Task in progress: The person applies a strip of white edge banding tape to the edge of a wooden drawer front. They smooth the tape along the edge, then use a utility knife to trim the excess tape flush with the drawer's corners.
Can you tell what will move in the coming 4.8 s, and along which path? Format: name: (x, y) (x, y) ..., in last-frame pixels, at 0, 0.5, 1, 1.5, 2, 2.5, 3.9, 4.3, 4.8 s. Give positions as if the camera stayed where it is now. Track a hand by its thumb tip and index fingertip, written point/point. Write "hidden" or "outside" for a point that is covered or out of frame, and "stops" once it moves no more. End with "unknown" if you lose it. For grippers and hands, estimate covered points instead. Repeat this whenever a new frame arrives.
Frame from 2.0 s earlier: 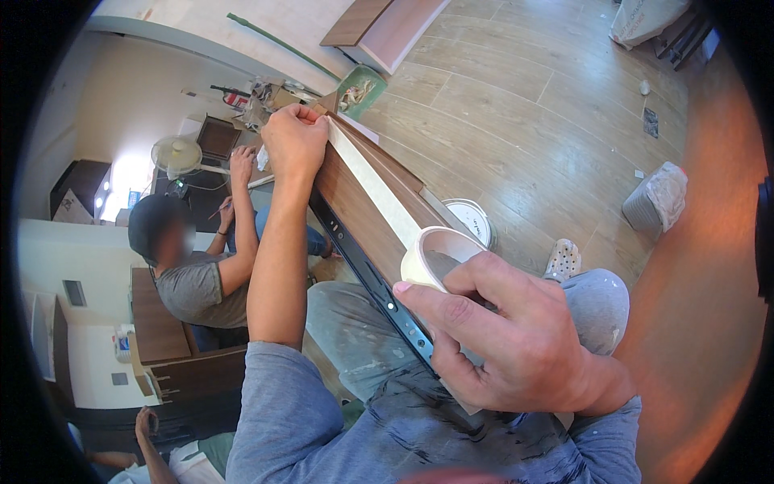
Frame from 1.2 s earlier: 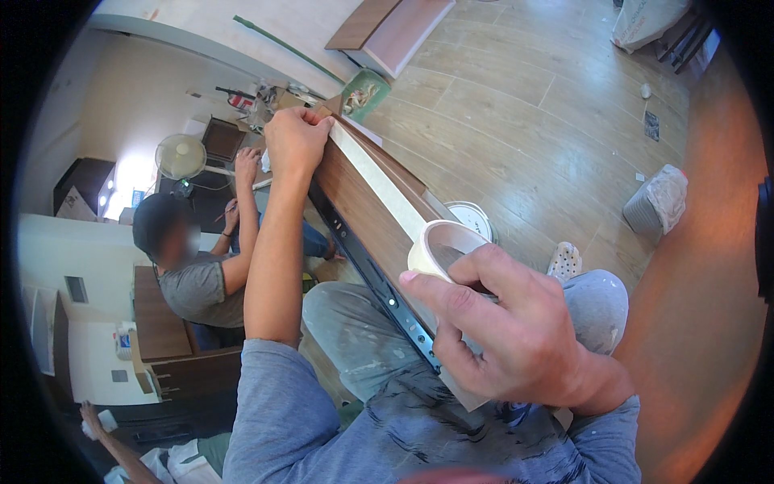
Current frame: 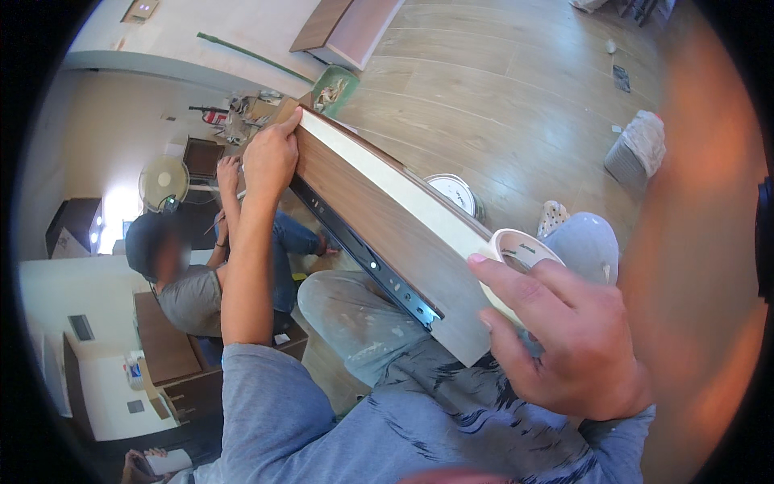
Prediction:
wooden drawer with metal slide: (373, 218) (378, 225) (378, 227) (377, 227) (379, 225) (379, 225) (386, 232) stops
roll of white tape: (522, 269) (558, 337) (571, 338) (569, 333) (559, 342) (565, 335) (567, 349) (574, 329) (574, 325)
left hand: (290, 131)/(300, 109) (288, 129)/(297, 109) (286, 128)/(297, 106) (288, 127)/(296, 110) (287, 129)/(297, 109) (288, 129)/(297, 110) (315, 139)/(314, 120) stops
right hand: (501, 315)/(480, 263) (556, 347)/(547, 309) (557, 330)/(556, 299) (554, 327)/(554, 306) (548, 333)/(544, 312) (553, 325)/(548, 304) (556, 342)/(552, 315) (562, 325)/(559, 302) (565, 314)/(555, 296)

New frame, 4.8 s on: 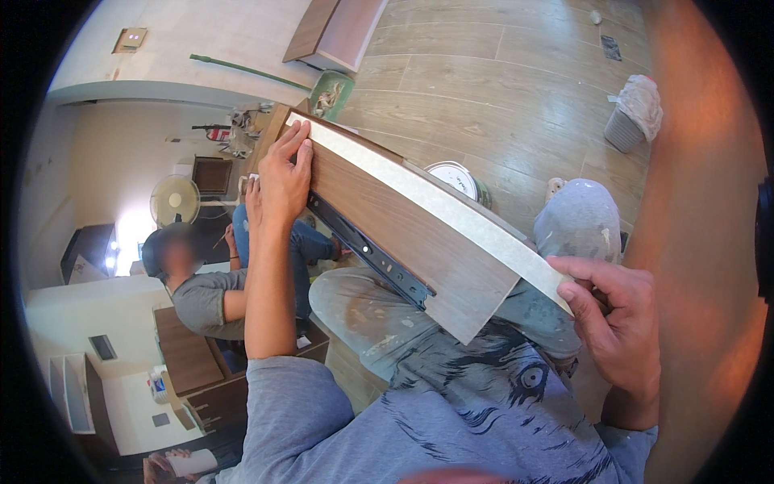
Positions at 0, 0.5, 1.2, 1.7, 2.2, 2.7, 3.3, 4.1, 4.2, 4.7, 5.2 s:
wooden drawer with metal slide: (385, 220) (385, 220) (384, 221) (382, 222) (384, 220) (386, 218) (391, 220) (408, 219) (408, 219) (342, 202) (342, 202)
roll of white tape: (578, 294) (578, 294) (576, 295) (576, 298) (575, 298) (573, 287) (562, 276) (580, 288) (573, 293) (570, 328) (584, 334)
right hand: (566, 283)/(554, 265) (566, 283)/(554, 265) (564, 281)/(552, 262) (563, 287)/(549, 266) (559, 293)/(551, 271) (558, 281)/(547, 264) (551, 261)/(545, 252) (611, 276)/(599, 231) (630, 236)/(621, 211) (588, 255)/(602, 251) (612, 248)/(616, 245)

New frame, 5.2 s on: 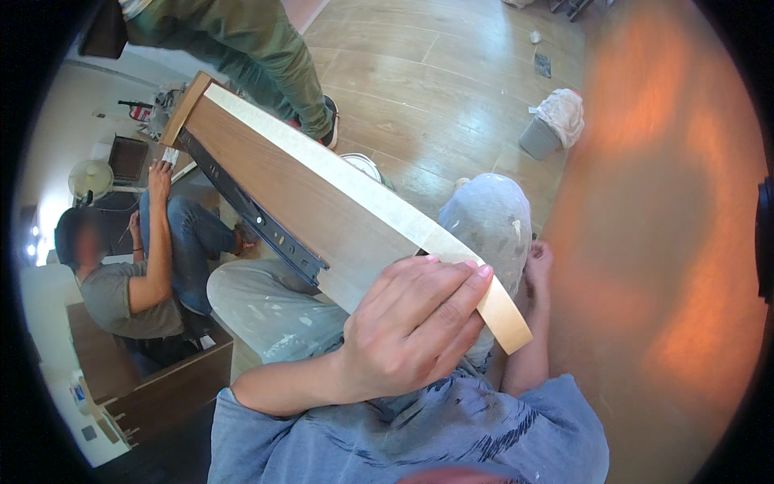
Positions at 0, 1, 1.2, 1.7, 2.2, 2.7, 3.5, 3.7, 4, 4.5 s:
roll of white tape: (498, 312) (510, 307) (515, 300) (426, 158) (394, 148) (385, 146) (392, 141) (388, 137) (388, 137) (237, 173)
utility knife: hidden (453, 191) (451, 193) hidden hidden hidden hidden hidden hidden (502, 170)
left hand: (461, 312)/(483, 271) (472, 297)/(496, 261) (465, 277)/(485, 234) (379, 138)/(387, 143) (355, 147)/(357, 154) (350, 146)/(353, 156) (355, 144)/(355, 159) (355, 144)/(356, 157) (354, 145)/(355, 154) (225, 152)/(237, 126)
right hand: (520, 247)/(525, 245) (448, 194)/(435, 193) (447, 202)/(440, 197) (449, 191)/(437, 179) (439, 190)/(407, 179) (435, 197)/(397, 180) (436, 200)/(413, 186) (434, 202)/(412, 187) (439, 197)/(424, 181) (521, 167)/(489, 119)

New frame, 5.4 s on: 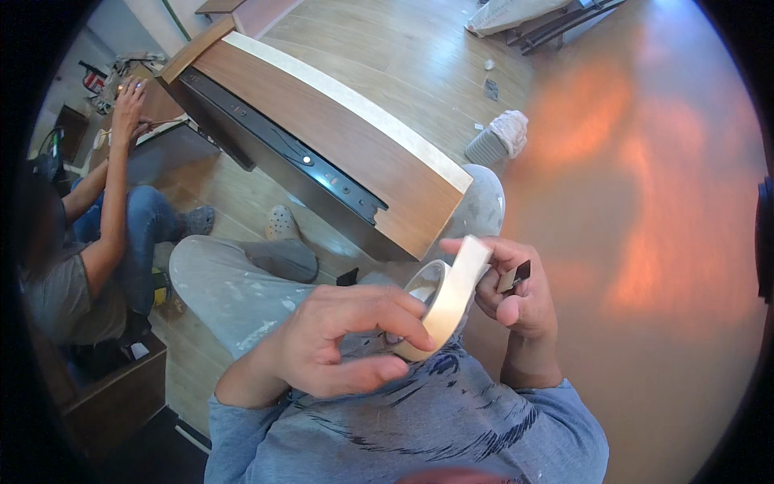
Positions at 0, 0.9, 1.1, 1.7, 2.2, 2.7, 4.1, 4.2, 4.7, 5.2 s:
roll of white tape: (426, 309) (370, 310) (377, 304) (361, 297) (366, 299) (364, 300) (376, 296) stops
utility knife: (513, 278) (509, 168) (502, 152) (494, 145) (493, 142) (493, 144) (497, 147) (497, 146) (486, 137) (474, 145)
left hand: (395, 355)/(420, 347) (397, 299)/(388, 265) (405, 288)/(387, 233) (391, 281)/(382, 228) (396, 285)/(391, 236) (394, 284)/(391, 239) (403, 295)/(408, 261) (406, 295)/(408, 262) (404, 293)/(409, 259) (400, 291)/(405, 260)
right hand: (494, 314)/(451, 243) (467, 183)/(469, 190) (466, 166)/(464, 170) (461, 169)/(464, 170) (458, 174)/(465, 170) (455, 171)/(462, 168) (459, 175)/(462, 172) (459, 175)/(462, 172) (458, 171)/(465, 164) (439, 176)/(452, 176)

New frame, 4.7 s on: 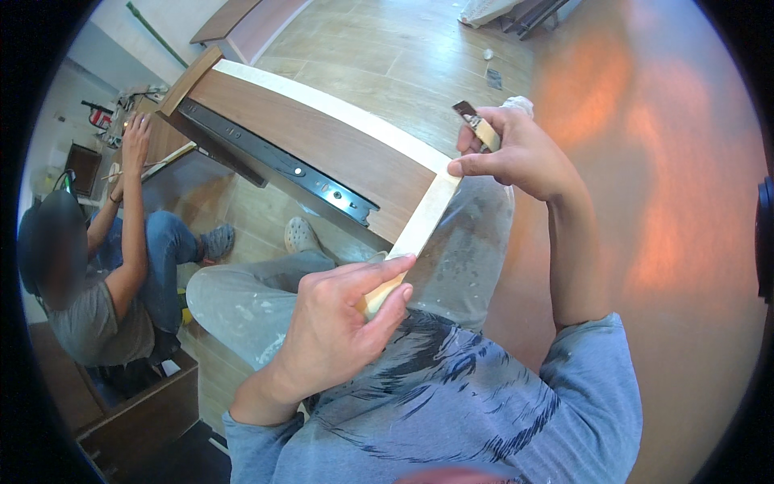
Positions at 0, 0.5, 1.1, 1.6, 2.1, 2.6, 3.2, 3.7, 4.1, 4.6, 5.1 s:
roll of white tape: (379, 294) (375, 293) (377, 280) (387, 276) (392, 277) (397, 274) (399, 274) (375, 281) (255, 207) (157, 213) (167, 148)
utility knife: (479, 126) (467, 135) (468, 138) (451, 179) (460, 235) (456, 270) (447, 257) (483, 252) (471, 285) (523, 186) (511, 196)
left hand: (406, 292)/(410, 258) (403, 290)/(406, 259) (401, 268)/(384, 258) (405, 265)/(386, 255) (408, 268)/(398, 261) (411, 264)/(404, 261) (414, 263)/(407, 260) (388, 284)/(377, 255) (301, 245)/(310, 231) (149, 203)/(141, 185) (188, 136)/(181, 122)
right hand: (454, 165)/(462, 156) (434, 172)/(451, 170) (436, 168)/(451, 169) (408, 238)/(452, 140) (476, 260)/(461, 227) (455, 278)/(439, 255) (452, 264)/(431, 243) (491, 256)/(484, 242) (464, 279)/(423, 223) (500, 175)/(481, 168) (493, 205)/(474, 173)

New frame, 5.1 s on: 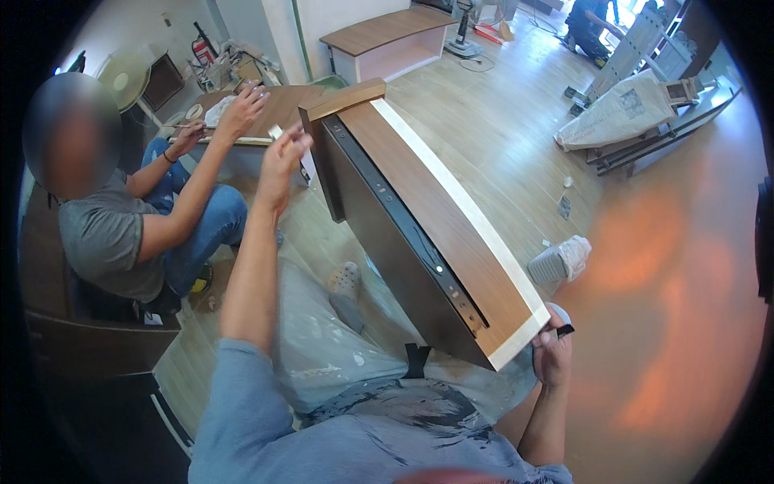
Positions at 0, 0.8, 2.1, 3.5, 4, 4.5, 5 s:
wooden drawer with metal slide: (429, 224) (430, 221) (528, 174) (444, 209) (473, 227) (472, 264) (593, 367)
roll of white tape: (279, 139) (297, 154) hidden (320, 180) (373, 180) (369, 191) (357, 355)
utility knife: (559, 333) hidden hidden (444, 87) (647, 333) (622, 459) (608, 421)
left hand: (309, 143)/(302, 122) (333, 175)/(328, 172) (357, 135)/(366, 160) (375, 161)/(357, 151) (446, 177)/(400, 131) (426, 189)/(373, 137) (362, 397)/(305, 294)
right hand: (545, 336)/(537, 303) (516, 327)/(523, 308) (661, 37)/(632, 44) (415, 95)/(428, 110) (620, 330)/(609, 306) (613, 483)/outside (588, 448)/(584, 445)

